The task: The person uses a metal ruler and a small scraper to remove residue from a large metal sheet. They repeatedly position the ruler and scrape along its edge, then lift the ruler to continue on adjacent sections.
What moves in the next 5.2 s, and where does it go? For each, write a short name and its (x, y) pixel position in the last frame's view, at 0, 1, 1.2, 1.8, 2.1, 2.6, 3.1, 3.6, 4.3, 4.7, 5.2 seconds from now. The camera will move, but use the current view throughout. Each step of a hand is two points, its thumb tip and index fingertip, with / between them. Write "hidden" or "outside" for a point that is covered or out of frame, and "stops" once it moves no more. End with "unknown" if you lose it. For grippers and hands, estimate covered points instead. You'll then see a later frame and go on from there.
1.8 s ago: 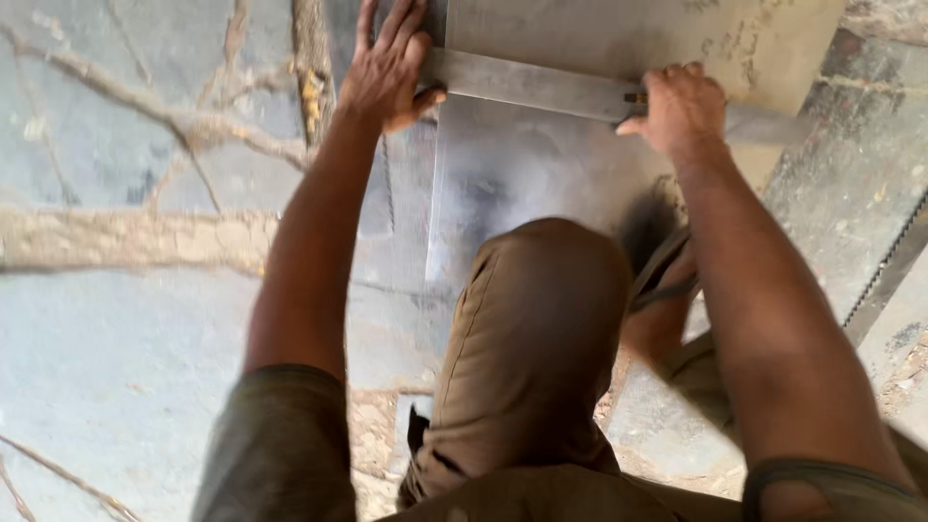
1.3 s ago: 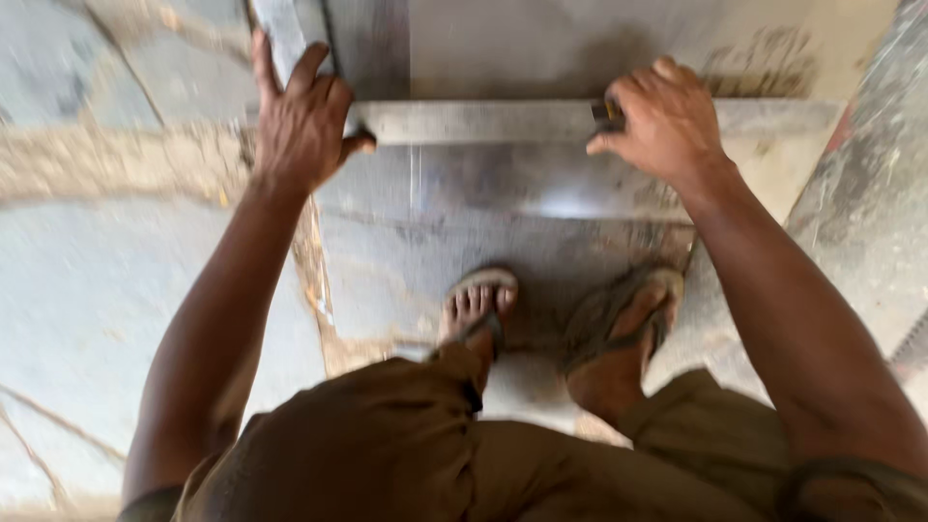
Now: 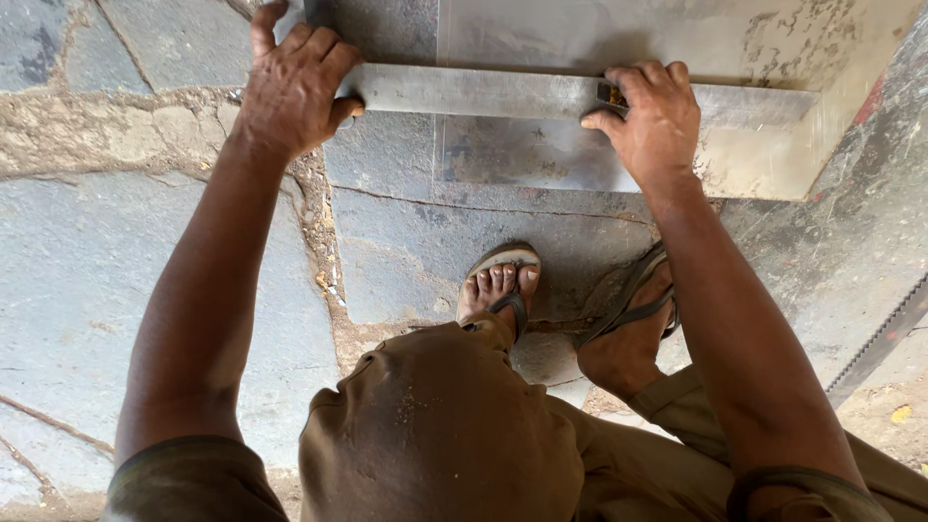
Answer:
L-shaped metal ruler: (544, 96) (556, 99) (555, 101) (561, 100) (562, 102) (704, 131) (674, 127) (673, 130) (714, 131) (711, 131) (713, 138)
small black and yellow scraper: (610, 96) (473, 131) (469, 131) (470, 128) (498, 163) (740, 121) (722, 126) (723, 127) (565, 153) (566, 151) (562, 160)
left hand: (355, 107)/(348, 63) (359, 113)/(352, 70) (359, 111)/(351, 70) (360, 110)/(359, 66) (360, 113)/(358, 66) (507, 102)/(549, 90) (478, 117)/(549, 97) (493, 95)/(548, 97) (487, 103)/(542, 95) (486, 97)/(543, 92) (483, 110)/(545, 100)
right hand: (585, 127)/(617, 77) (473, 149)/(481, 130) (476, 151)/(482, 137) (485, 144)/(485, 129) (509, 175)/(512, 156) (712, 150)/(754, 102) (695, 155)/(734, 111) (695, 160)/(733, 118) (569, 171)/(577, 157) (569, 170)/(578, 152) (567, 176)/(572, 165)

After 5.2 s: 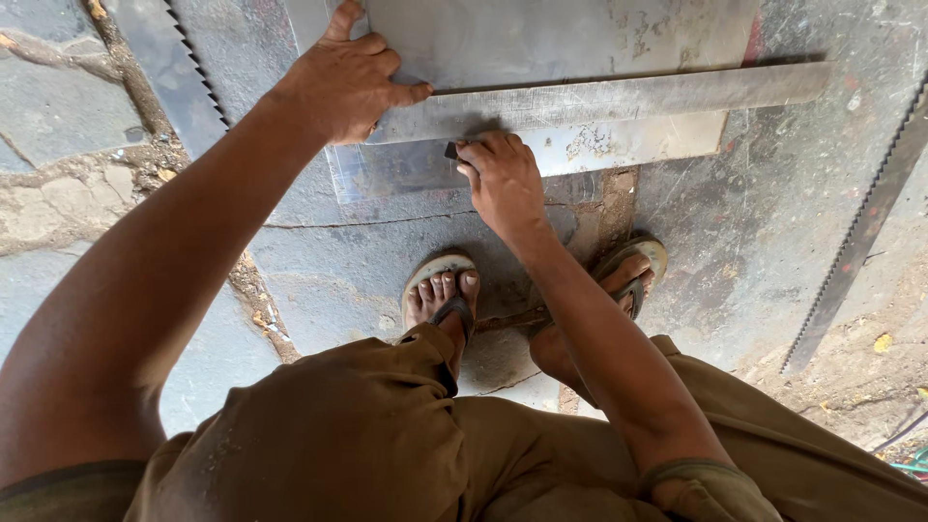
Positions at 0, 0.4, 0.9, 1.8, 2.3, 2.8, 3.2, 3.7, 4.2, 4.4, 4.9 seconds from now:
L-shaped metal ruler: (592, 101) (594, 98) (607, 92) (613, 89) (608, 93) stops
small black and yellow scraper: (454, 151) (450, 184) (556, 135) (552, 131) (532, 177) (563, 130) (555, 186) (558, 137) (577, 126) stops
right hand: (463, 165)/(465, 153) (448, 225)/(448, 220) (557, 152)/(563, 137) (550, 153)/(554, 146) (540, 185)/(550, 181) (570, 142)/(575, 131) (572, 179)/(567, 165) (569, 157)/(570, 152) (579, 145)/(588, 129) (579, 144)/(586, 130) (587, 139)/(588, 127)

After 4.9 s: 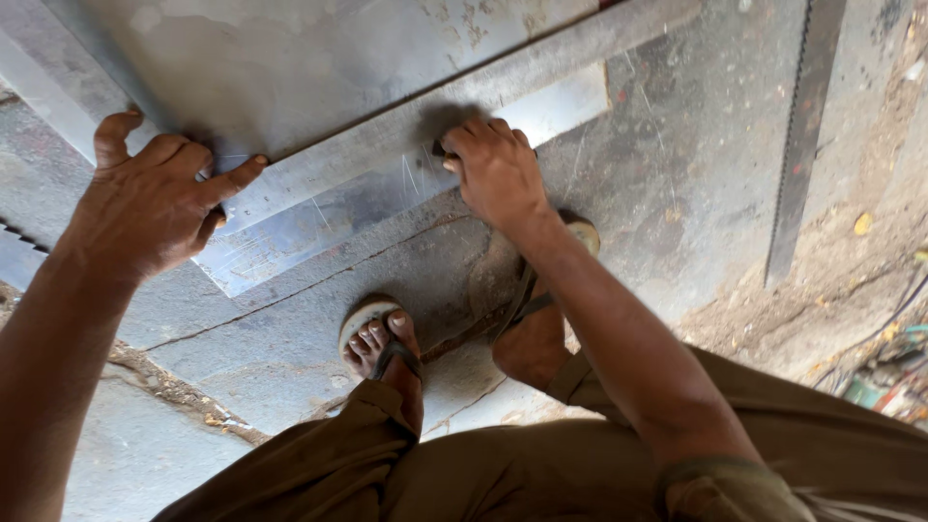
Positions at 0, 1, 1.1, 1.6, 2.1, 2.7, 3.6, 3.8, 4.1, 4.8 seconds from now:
L-shaped metal ruler: (464, 101) (450, 103) (448, 112) (460, 81) (550, 65) (532, 75) (521, 74) (523, 75) (523, 75) (524, 63)
small black and yellow scraper: (441, 148) (442, 243) (474, 135) (660, 87) (611, 33) (575, 56) (575, 45) (575, 47) (498, 143) (467, 156)
left hand: (208, 222)/(255, 174) (209, 227)/(255, 172) (213, 230)/(260, 176) (29, 192)/(35, 138) (261, 158)/(266, 161) (341, 192)/(312, 152) stops
right hand: (457, 155)/(454, 143) (454, 230)/(443, 228) (469, 155)/(462, 147) (632, 104)/outside (597, 67)/(614, 2) (567, 86)/(569, 21) (567, 85)/(566, 27) (564, 82)/(567, 21) (506, 139)/(499, 127) (483, 168)/(477, 168)

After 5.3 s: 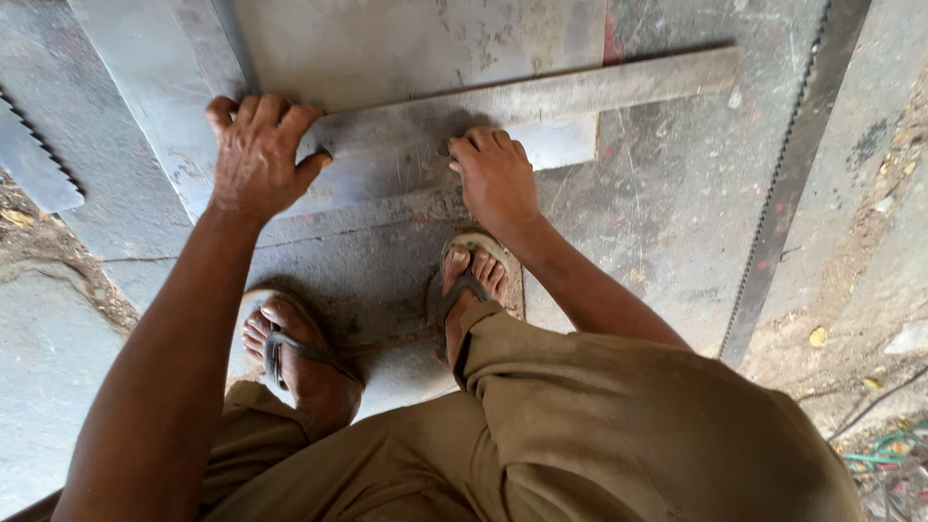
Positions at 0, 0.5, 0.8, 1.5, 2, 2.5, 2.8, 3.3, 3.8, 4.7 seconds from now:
small black and yellow scraper: (451, 149) (468, 149) (467, 151) (453, 199) (460, 213) (465, 147) (467, 152) (563, 137) (562, 128) (578, 139)
right hand: (457, 164)/(459, 152) (476, 163)/(479, 151) (480, 179)/(481, 171) (462, 218)/(462, 198) (463, 221)/(466, 203) (473, 163)/(477, 150) (477, 165)/(479, 159) (571, 150)/(574, 139) (569, 139)/(569, 131) (580, 161)/(579, 161)

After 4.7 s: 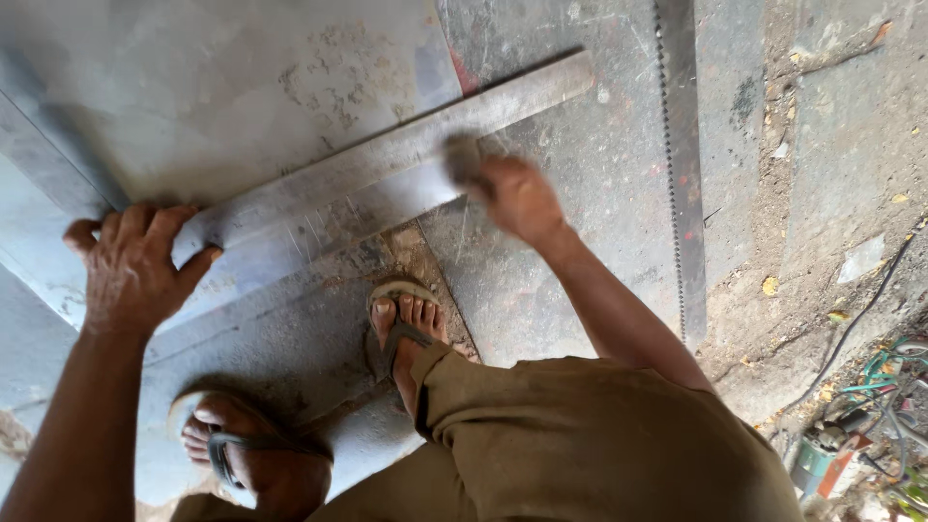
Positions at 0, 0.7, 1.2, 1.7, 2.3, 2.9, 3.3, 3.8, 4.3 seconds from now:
L-shaped metal ruler: (389, 152) (393, 150) (391, 148) (394, 150) (395, 151) (401, 140) (398, 142) (371, 166) (449, 140)
small black and yellow scraper: (464, 167) (468, 160) (464, 149) (463, 153) (477, 147) (492, 146) (477, 138) (412, 134) (553, 206)
left hand: (215, 256)/(181, 222) (219, 252)/(181, 210) (219, 251)/(180, 212) (219, 248)/(181, 213) (218, 252)/(182, 210) (218, 248)/(186, 214) (219, 249)/(186, 206) (191, 232)/(157, 194) unknown
right hand: (472, 187)/(472, 187) (479, 165)/(475, 152) (475, 163)/(474, 148) (473, 158)/(474, 151) (488, 156)/(487, 144) (488, 177)/(485, 167) (484, 162)/(487, 151) (420, 164)/(419, 108) (505, 213)/(543, 203)

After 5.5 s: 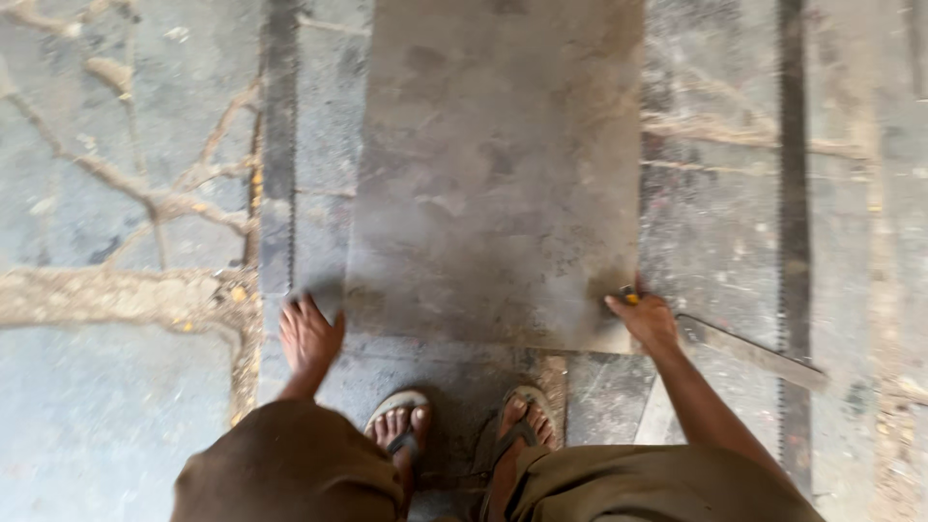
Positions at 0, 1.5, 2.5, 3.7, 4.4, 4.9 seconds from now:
L-shaped metal ruler: (682, 370) (682, 370) (682, 370) (619, 430) (617, 274) (441, 259)
small black and yellow scraper: (629, 296) (658, 282) (477, 377) (659, 406) (656, 245) (471, 267)
large metal sheet: (496, 167) (486, 218) (479, 179) (418, 215) (499, 191) (506, 186)
left hand: (344, 310)/(304, 294) (345, 290)/(338, 312) (282, 279)/(311, 290) (306, 331)/(298, 339) (360, 316)/(363, 310) (366, 324)/(365, 317)
right hand: (609, 300)/(635, 307) (634, 279)/(641, 289) (460, 353)/(463, 365) (630, 408)/(663, 426) (626, 263)/(667, 233) (457, 288)/(460, 232)

